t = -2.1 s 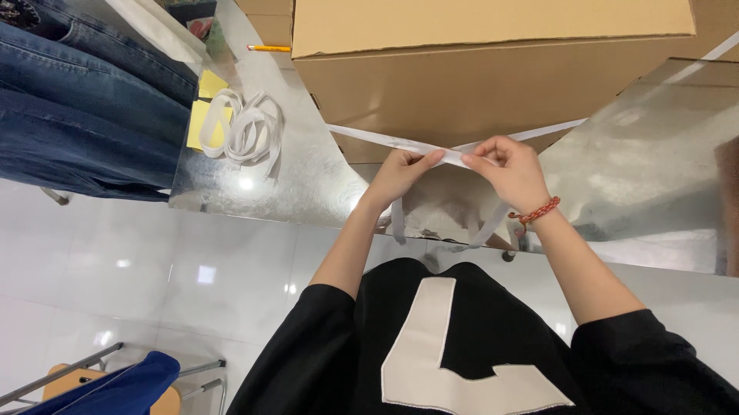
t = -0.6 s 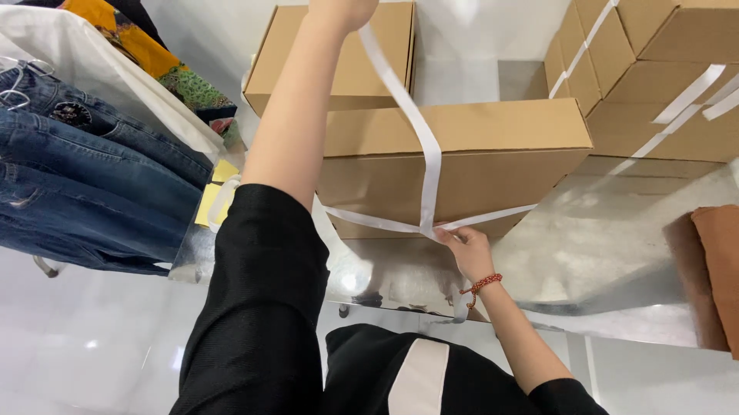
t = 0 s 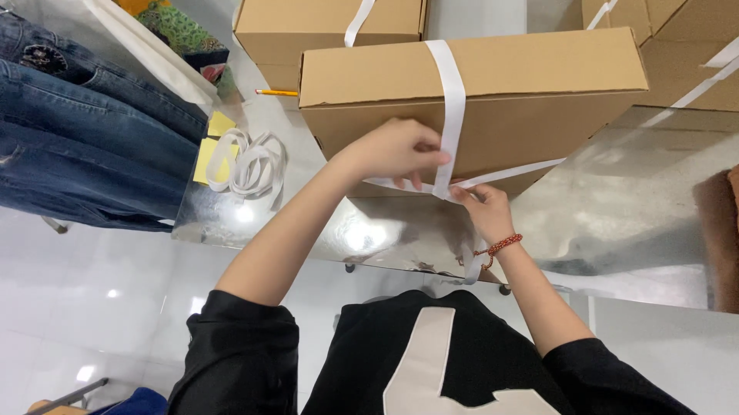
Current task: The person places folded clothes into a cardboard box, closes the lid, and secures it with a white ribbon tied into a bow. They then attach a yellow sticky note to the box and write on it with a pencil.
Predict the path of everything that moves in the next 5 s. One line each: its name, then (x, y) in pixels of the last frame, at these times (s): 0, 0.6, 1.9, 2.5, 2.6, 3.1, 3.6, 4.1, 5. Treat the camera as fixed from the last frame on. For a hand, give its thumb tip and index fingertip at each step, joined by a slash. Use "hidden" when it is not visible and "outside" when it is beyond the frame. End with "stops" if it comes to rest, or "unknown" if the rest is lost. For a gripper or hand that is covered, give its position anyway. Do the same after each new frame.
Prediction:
brown cardboard box: (468, 110) (468, 110) (466, 113) (474, 131) (460, 161) (424, 218) (444, 181) stops
white ribbon: (443, 188) (453, 175) (444, 167) (402, 191) (386, 197) (415, 167) (433, 159) (448, 180) (447, 171)
left hand: (446, 161)/(442, 168) (460, 51)/(442, 69) (479, 134)/(466, 56) (383, 159)/(433, 36) (361, 194)/(417, 68) (407, 257)/(422, 177) (415, 232)/(445, 225) (427, 256)/(434, 230) (362, 183)/(353, 163)
right hand: (453, 191)/(456, 191) (464, 182)/(456, 194) (423, 193)/(418, 199) (461, 215)/(450, 207) (470, 196)/(461, 189) (527, 11)/(526, 30) (517, 38)/(495, 30) (447, 267)/(433, 265) (555, 220)/(561, 208)

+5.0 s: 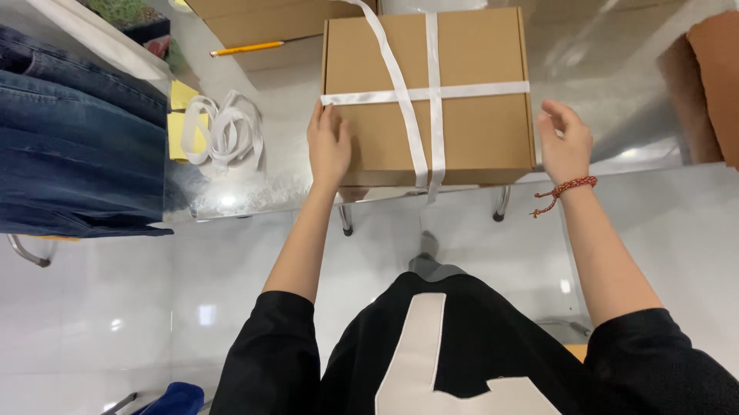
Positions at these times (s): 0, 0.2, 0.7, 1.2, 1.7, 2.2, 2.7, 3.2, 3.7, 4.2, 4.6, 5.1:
brown cardboard box: (427, 98) (426, 101) (428, 99) (439, 112) stops
white ribbon: (427, 93) (426, 98) (430, 96) (434, 99) (432, 105) (432, 103) (440, 103) (456, 99) (442, 109) (452, 114) (445, 89) (429, 116)
left hand: (345, 124)/(332, 106) (326, 106)/(320, 116) (327, 94)/(326, 119) (361, 96)/(333, 85) (422, 108)/(392, 80) (423, 112)/(397, 83) (424, 127)/(407, 99) (426, 149)/(420, 122) (421, 175)/(419, 162) (426, 167)/(423, 148) (415, 98)/(419, 88) (406, 102)/(407, 92)
right hand: (539, 116)/(543, 103) (531, 88)/(543, 85) (523, 74)/(520, 84) (488, 46)/(493, 13) (429, 18)/(422, 20) (437, 14)/(429, 16) (442, 13)/(432, 14) (463, 115)/(458, 114) (469, 250)/(467, 248) (541, 89)/(532, 50) outside (422, 38)/(416, 31)

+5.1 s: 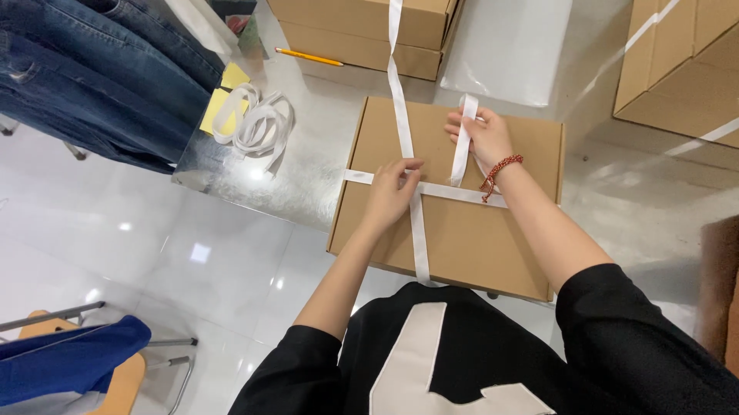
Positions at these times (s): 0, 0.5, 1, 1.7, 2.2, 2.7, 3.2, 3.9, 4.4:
white ribbon: (441, 190) (453, 192) (452, 194) (460, 195) (454, 193) (433, 215) (431, 223) (429, 221) (437, 206)
left hand: (419, 174)/(424, 165) (443, 212)/(446, 208) (449, 212)/(447, 212) (412, 271)/(413, 269) (414, 297)/(413, 271) (412, 334)/(428, 324) (400, 296)/(414, 286) (379, 345)/(388, 333) (380, 258)/(392, 252)
right hand: (461, 118)/(460, 109) (457, 140)/(462, 131) (466, 176)/(475, 147) (428, 335)/(425, 335) (414, 378)/(422, 359) (422, 292)/(416, 278) (391, 375)/(383, 373) (409, 253)/(404, 242) (425, 248)/(421, 235)

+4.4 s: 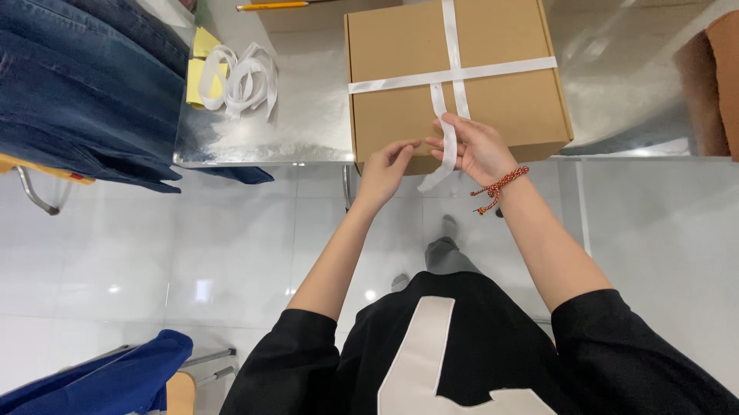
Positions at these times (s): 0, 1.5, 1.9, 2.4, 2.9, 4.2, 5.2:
left hand: (411, 145)/(419, 140) outside outside (461, 103)/(446, 99) (463, 69)/(464, 88) (438, 81)/(440, 77) (430, 96)/(450, 94)
right hand: (452, 117)/(441, 116) outside outside/(437, 6) (428, 5)/(423, 10) outside/(427, 4) (528, 10)/(518, 22) (499, 105)/(515, 96)

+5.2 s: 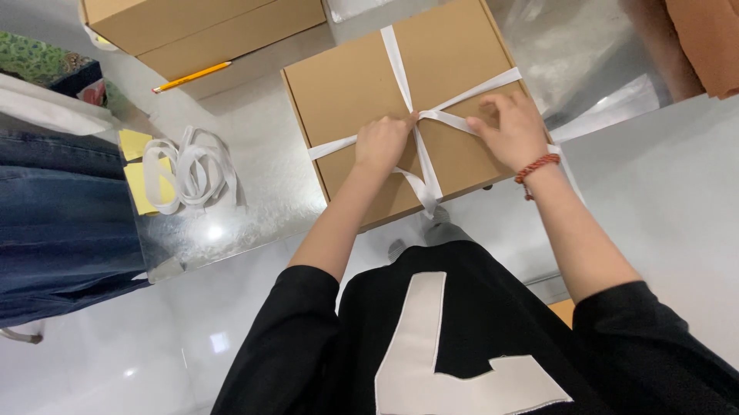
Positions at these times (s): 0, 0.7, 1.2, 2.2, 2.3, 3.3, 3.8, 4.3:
white ribbon: (418, 116) (409, 117) (402, 131) (406, 136) (406, 135) (404, 133) (410, 137) (417, 141)
left hand: (396, 129)/(415, 120) (404, 129)/(395, 115) (361, 130)/(362, 136) (409, 129)/(415, 119) (409, 128)/(415, 118) (412, 123)/(405, 114) (411, 132)/(416, 124) (412, 138)/(420, 132)
right hand: (471, 121)/(484, 107) (451, 132)/(450, 133) (476, 160)/(471, 168) (412, 128)/(403, 122) (411, 129)/(402, 122) (414, 128)/(419, 113) (423, 130)/(417, 112) (431, 122)/(420, 110)

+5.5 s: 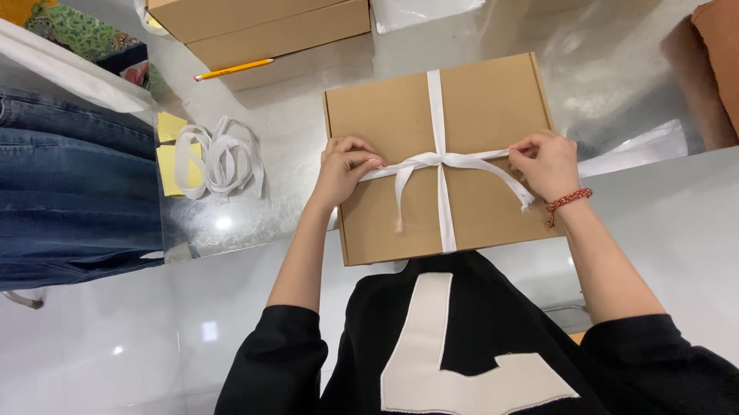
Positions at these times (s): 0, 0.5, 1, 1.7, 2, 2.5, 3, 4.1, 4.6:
brown cardboard box: (445, 160) (445, 160) (445, 160) (445, 160) (445, 160) (445, 160) (445, 160) (440, 127) (416, 86)
white ribbon: (440, 159) (447, 163) (441, 164) (454, 166) (446, 163) (455, 168) (452, 160) (438, 128) (414, 84)
left hand: (382, 164)/(383, 162) (491, 200)/(483, 206) (481, 163)/(486, 154) (442, 151)/(441, 146) (396, 206)/(394, 218) (448, 174)/(454, 167) (450, 157)/(446, 151) (328, 143)/(325, 129) (304, 110)/(304, 102)
right hand: (511, 155)/(513, 147) (434, 107)/(431, 110) (447, 137)/(439, 121) (499, 157)/(507, 143) (482, 178)/(491, 163) (485, 170)/(480, 158) (505, 179)/(505, 170) (528, 102)/(548, 82) (476, 43)/(486, 16)

